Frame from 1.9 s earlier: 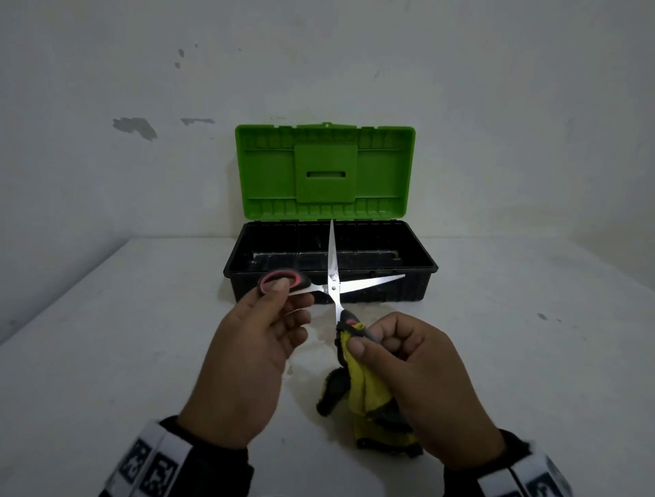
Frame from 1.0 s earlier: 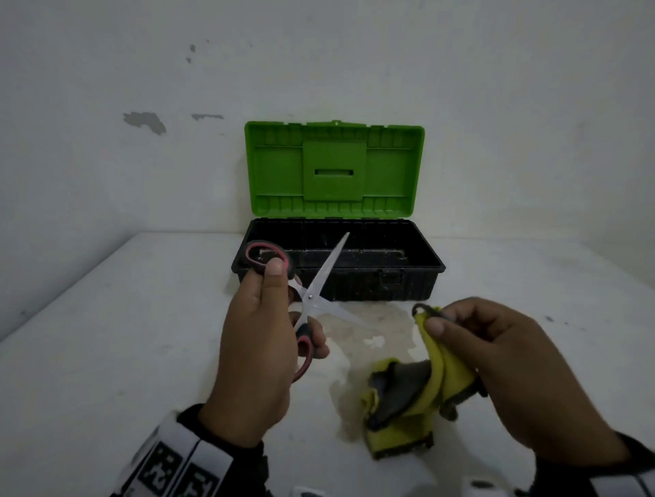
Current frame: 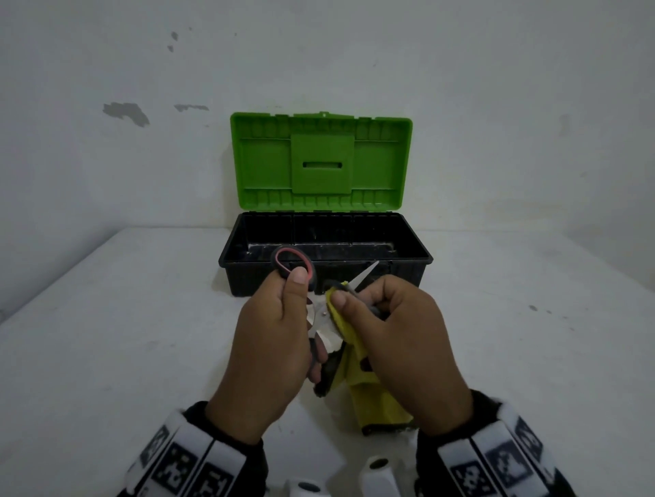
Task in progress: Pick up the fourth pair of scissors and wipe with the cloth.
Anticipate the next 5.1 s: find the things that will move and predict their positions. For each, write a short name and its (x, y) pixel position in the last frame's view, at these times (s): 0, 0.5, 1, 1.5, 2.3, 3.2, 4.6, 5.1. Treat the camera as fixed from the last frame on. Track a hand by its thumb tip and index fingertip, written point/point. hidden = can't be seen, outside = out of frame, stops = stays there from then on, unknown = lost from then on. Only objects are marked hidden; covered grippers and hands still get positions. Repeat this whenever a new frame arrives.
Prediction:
scissors with red and black handles: (323, 314) (325, 302) (314, 304) (308, 311) (306, 317) (312, 322) (304, 325) (310, 316)
yellow and grey cloth: (360, 371) (368, 366) (355, 370) (367, 360) (365, 363) (353, 377) (368, 366) (348, 375)
left hand: (302, 267)/(320, 297) (305, 253)/(317, 291) (296, 255)/(309, 295) (289, 259)/(303, 302) (287, 265)/(296, 314) (299, 273)/(292, 319) (290, 275)/(289, 320) (298, 271)/(307, 310)
right hand: (336, 294)/(354, 314) (350, 276)/(369, 302) (334, 283)/(354, 310) (352, 269)/(369, 300) (356, 270)/(374, 301) (334, 309)/(348, 327) (372, 271)/(382, 301) (324, 299)/(337, 309)

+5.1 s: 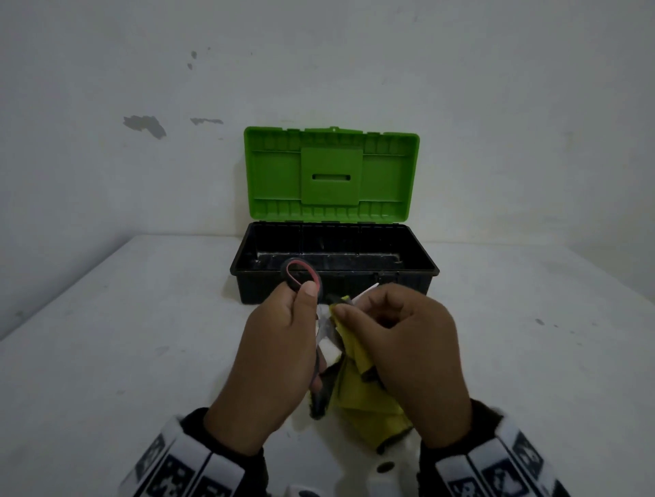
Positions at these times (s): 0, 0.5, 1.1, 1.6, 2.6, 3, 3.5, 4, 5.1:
scissors with red and black handles: (324, 326) (327, 331) (312, 337) (307, 332) (325, 336) (315, 336) (311, 328) (310, 334) (312, 326)
yellow and grey cloth: (360, 384) (373, 384) (357, 406) (355, 401) (366, 388) (360, 395) (365, 378) (355, 400) (362, 385)
left hand: (313, 282)/(321, 320) (314, 280)/(320, 320) (307, 285)/(324, 309) (304, 283)/(315, 316) (307, 287)/(318, 320) (307, 288)/(315, 320) (304, 277)/(316, 304) (309, 287)/(318, 320) (304, 280)/(306, 316)
right hand: (337, 309)/(350, 320) (360, 291)/(372, 305) (321, 333)/(311, 333) (307, 332)/(302, 328) (341, 315)/(340, 322) (316, 328)/(314, 336) (341, 303)/(340, 306) (310, 331)/(310, 340) (337, 314)/(330, 314)

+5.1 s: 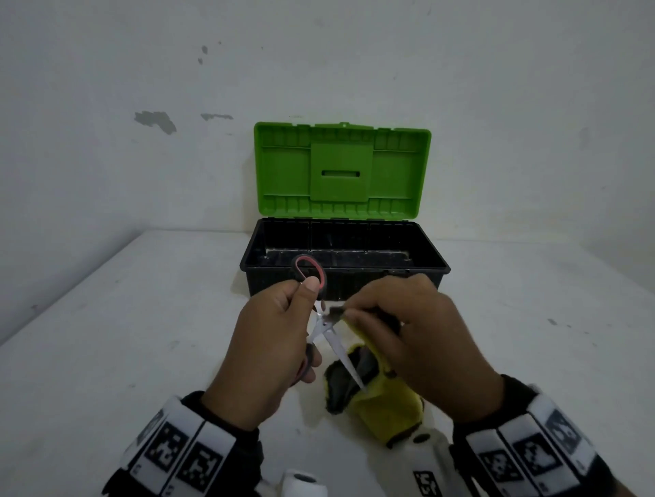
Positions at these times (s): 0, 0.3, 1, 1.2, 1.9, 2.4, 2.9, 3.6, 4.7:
scissors with red and black handles: (324, 324) (322, 323) (311, 318) (324, 318) (339, 298) (328, 299) (333, 321) (330, 320) (333, 329)
yellow and grey cloth: (376, 384) (363, 397) (391, 376) (384, 389) (379, 407) (355, 423) (407, 364) (354, 378) (390, 375)
left hand: (316, 277)/(318, 313) (319, 275)/(325, 312) (307, 293)/(313, 311) (324, 301)/(330, 311) (324, 305)/(301, 297) (360, 324)/(312, 334) (369, 350)/(307, 345) (356, 347)/(316, 339) (368, 366)/(307, 359)
right hand: (350, 311)/(343, 312) (328, 338)/(326, 331) (404, 293)/(399, 308) (385, 299)/(388, 333) (384, 300)/(368, 333) (365, 334)/(346, 367) (416, 314)/(423, 285) (345, 309)/(356, 324) (381, 288)/(396, 313)

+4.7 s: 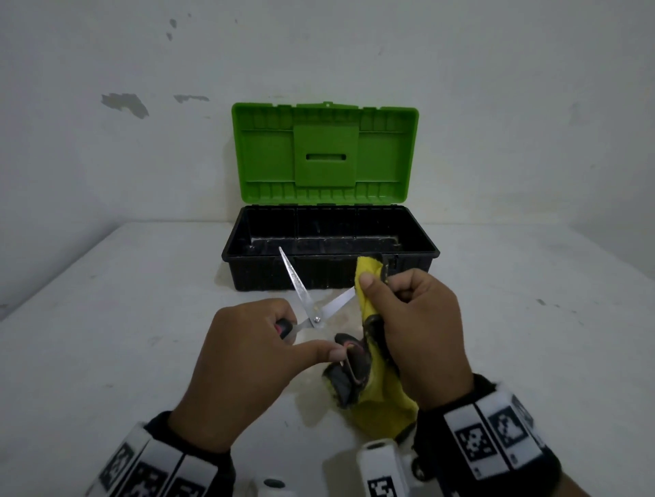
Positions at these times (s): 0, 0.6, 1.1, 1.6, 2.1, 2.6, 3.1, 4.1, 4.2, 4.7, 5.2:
yellow and grey cloth: (377, 364) (380, 345) (348, 360) (350, 358) (375, 353) (376, 354) (365, 372) (379, 340) (380, 337) (391, 340) (379, 381)
left hand: (353, 356)/(290, 351) (348, 339)/(275, 340) (349, 338)/(297, 346) (348, 347)/(290, 346) (349, 350)/(282, 349) (351, 357)/(285, 355) (354, 345)/(307, 349) (350, 348)/(281, 358) (349, 347)/(282, 357) (356, 361)/(291, 362) (357, 341)/(295, 334)
right hand: (366, 274)/(383, 300) (371, 279)/(391, 296) (331, 294)/(348, 312) (334, 290)/(355, 308) (368, 262)/(383, 293) (372, 264)/(387, 296) (359, 308)/(378, 314) (381, 276)/(401, 299) (375, 280)/(396, 303) (397, 265)/(412, 292) (364, 352)/(374, 356)

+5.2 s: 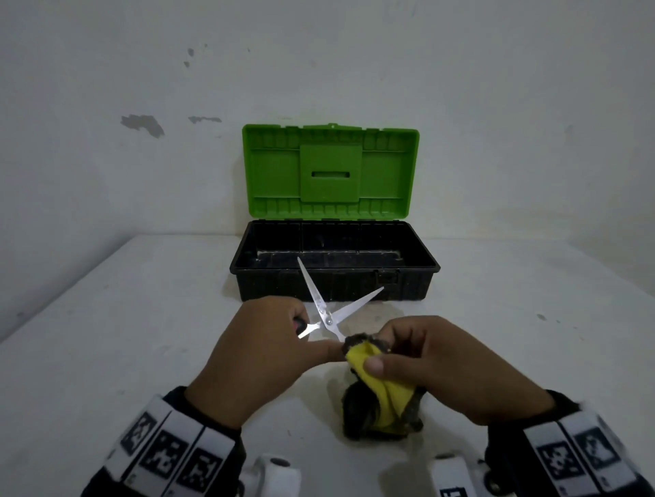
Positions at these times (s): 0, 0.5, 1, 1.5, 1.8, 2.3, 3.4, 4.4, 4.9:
scissors with red and black handles: (329, 322) (334, 292) (322, 295) (308, 307) (319, 313) (311, 313) (310, 316) (315, 310) (316, 316)
yellow and grey cloth: (379, 389) (364, 380) (324, 379) (438, 355) (375, 357) (340, 359) (368, 359) (356, 369) (354, 370)
left hand: (358, 351)/(299, 344) (292, 280)/(307, 283) (264, 274)/(296, 279) (277, 265)/(300, 271) (299, 271)/(321, 279) (295, 270)/(311, 294) (287, 274)/(298, 306) (310, 280)/(319, 295) (313, 294)/(314, 302)
right hand: (364, 362)/(374, 366) (350, 342)/(358, 355) (314, 355)/(323, 365) (433, 272)/(441, 288) (339, 308)/(354, 316) (322, 303)/(345, 319) (352, 277)/(375, 307) (330, 294)/(353, 319) (333, 284)/(353, 315)

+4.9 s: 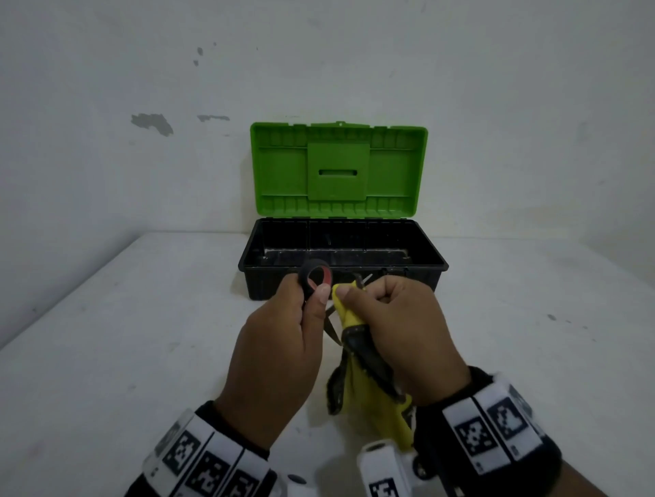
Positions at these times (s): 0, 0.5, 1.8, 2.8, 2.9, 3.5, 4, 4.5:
scissors with red and black handles: (326, 313) (325, 313) (321, 314) (316, 317) (316, 320) (319, 322) (312, 322) (308, 310)
yellow and grey cloth: (364, 367) (367, 364) (375, 371) (373, 365) (376, 367) (364, 388) (365, 379) (359, 372)
left hand: (324, 290)/(325, 299) (321, 286)/(323, 294) (302, 270)/(308, 302) (302, 277)/(300, 310) (302, 278)/(300, 310) (312, 277)/(318, 307) (304, 278)/(309, 307) (291, 265)/(299, 295)
right hand: (343, 281)/(363, 312) (356, 278)/(374, 311) (346, 310)/(365, 321) (361, 290)/(383, 322) (361, 295)/(379, 323) (328, 320)/(321, 313) (332, 320)/(328, 314) (328, 305)/(332, 315)

